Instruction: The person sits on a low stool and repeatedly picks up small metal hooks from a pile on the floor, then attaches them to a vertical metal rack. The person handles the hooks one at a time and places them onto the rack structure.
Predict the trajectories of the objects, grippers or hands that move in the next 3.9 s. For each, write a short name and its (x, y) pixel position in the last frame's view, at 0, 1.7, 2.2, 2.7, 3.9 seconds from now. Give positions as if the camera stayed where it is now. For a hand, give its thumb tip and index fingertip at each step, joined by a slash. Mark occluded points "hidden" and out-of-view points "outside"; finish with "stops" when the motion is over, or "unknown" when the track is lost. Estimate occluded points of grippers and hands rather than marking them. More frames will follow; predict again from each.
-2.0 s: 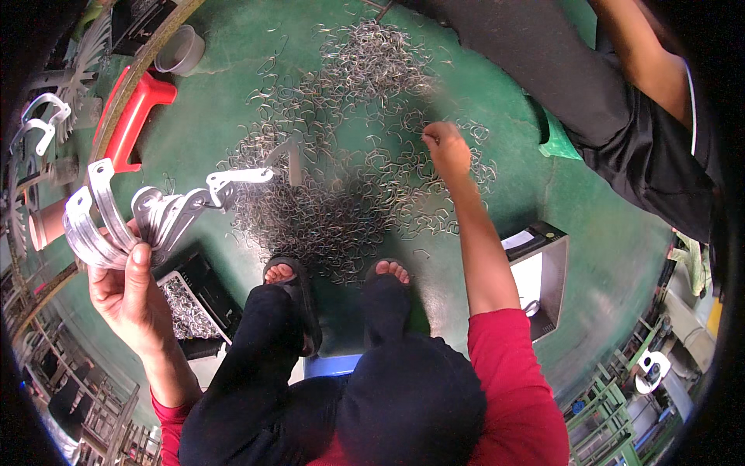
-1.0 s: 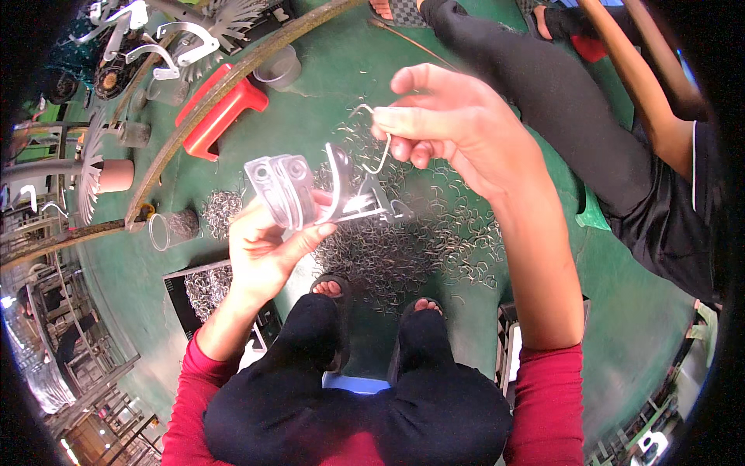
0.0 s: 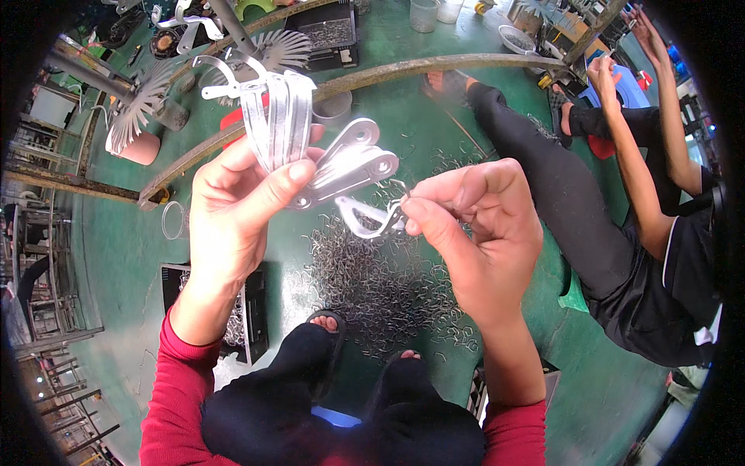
bunch of curved silver metal brackets: (312, 146) hidden hidden (243, 175) (252, 370)
small metal wire hook: hidden hidden (418, 219) (433, 228) outside
right hand: (416, 205)/(462, 197) (375, 310)/(375, 280) (418, 232)/(417, 227) (432, 230)/(431, 228) outside

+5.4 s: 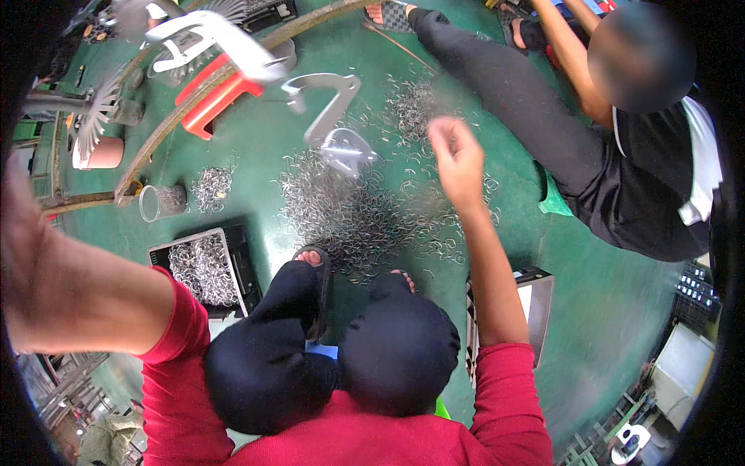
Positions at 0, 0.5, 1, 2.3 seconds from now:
small metal wire hook: hidden (390, 126) (398, 159) hidden
right hand: (432, 131)/(433, 129) (391, 135)/(390, 133) (401, 169)/(405, 166) unknown

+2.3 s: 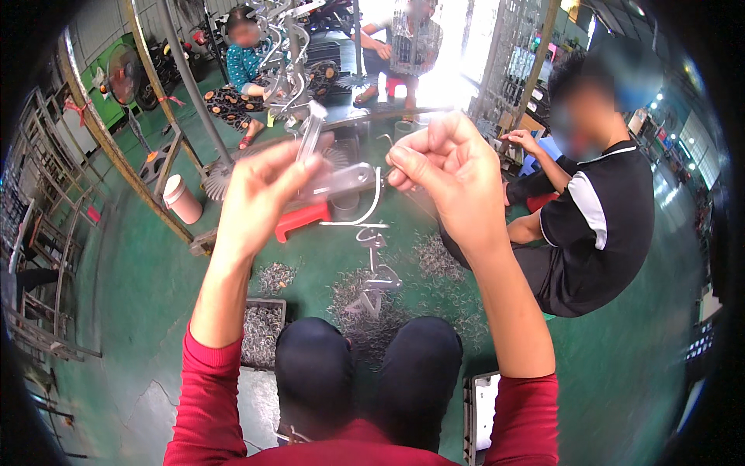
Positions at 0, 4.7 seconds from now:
right hand: (397, 151)/(427, 147) (417, 308)/(418, 307)

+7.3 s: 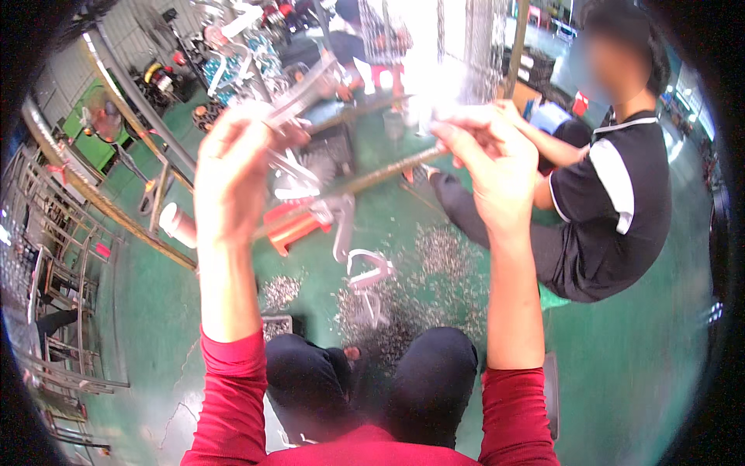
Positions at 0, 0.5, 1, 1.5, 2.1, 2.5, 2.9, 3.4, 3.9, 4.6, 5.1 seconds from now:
bunch of curved silver metal brackets: (320, 186) (351, 220) (389, 178) (371, 99) (333, 62) (323, 44) (304, 47) (292, 55) (278, 110) hidden hidden
small metal wire hook: (428, 123) (316, 77) hidden hidden hidden hidden hidden hidden hidden hidden hidden
left hand: (250, 134)/(266, 117) (231, 198)/(250, 175) (248, 211)/(259, 193) (301, 243)/(306, 237) (327, 267)/(329, 261) (320, 274)/(322, 267) (317, 275)/(318, 268) (316, 275)/(317, 266) (326, 276)/(327, 267) (371, 281)/(378, 286) (333, 269)/(336, 269)
right hand: (442, 140)/(444, 127) (328, 84)/(323, 65) outside unknown

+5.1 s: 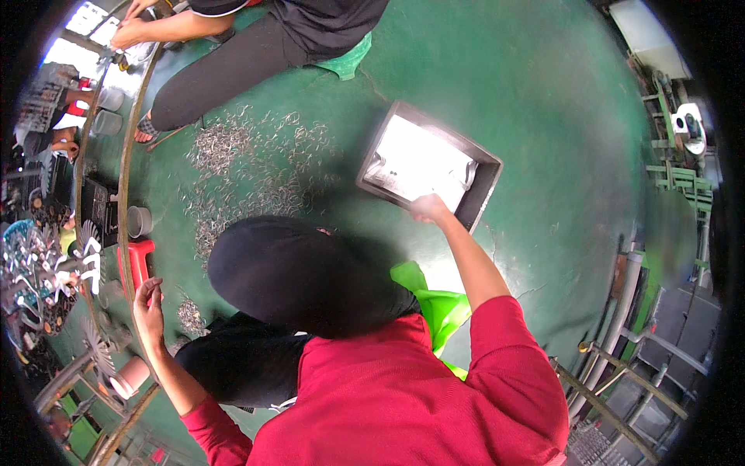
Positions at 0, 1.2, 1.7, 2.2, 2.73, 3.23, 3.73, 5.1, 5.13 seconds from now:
bunch of curved silver metal brackets: (424, 192) (132, 213) (129, 259) (154, 213) (124, 245) (135, 329) (216, 269) (229, 270) (230, 269)
handful of small metal hooks: hidden hidden hidden hidden hidden hidden (221, 145) (244, 126) (244, 125)
left hand: (157, 287)/(159, 282) (169, 236)/(141, 197) (149, 274)/(135, 251) (168, 219)/(166, 216) (127, 245)/(123, 238) (125, 330)/(127, 317) (212, 272)/(216, 265) (226, 271)/(232, 268) (226, 272)/(232, 269)
right hand: (408, 205)/(410, 206) (144, 223)/(141, 212) (129, 257)/(135, 250) (159, 209)/(168, 199) (134, 214)/(133, 204) (249, 176)/(250, 173) (252, 175)/(250, 174) (250, 129)/(245, 119) (249, 127)/(244, 118)

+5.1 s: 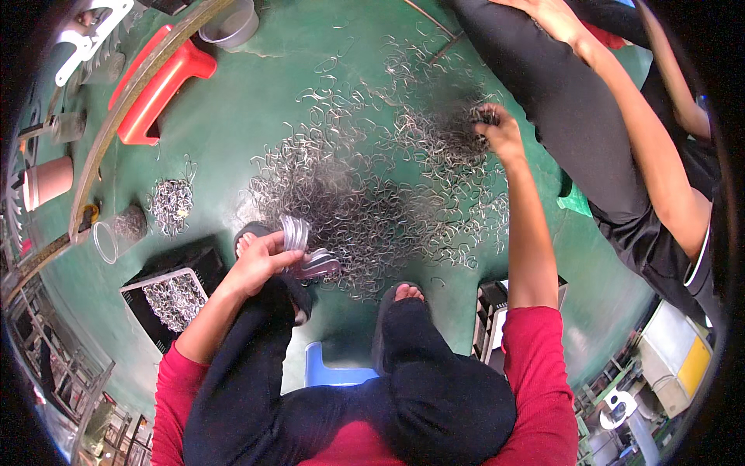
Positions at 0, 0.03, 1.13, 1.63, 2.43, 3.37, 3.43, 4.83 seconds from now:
right hand: (478, 123)/(482, 105) (478, 120)/(482, 104) (409, 150)/(413, 123) (393, 163)/(393, 132) (422, 136)/(413, 118) (409, 138)/(386, 128) (409, 136)/(385, 125) (434, 159)/(426, 140)

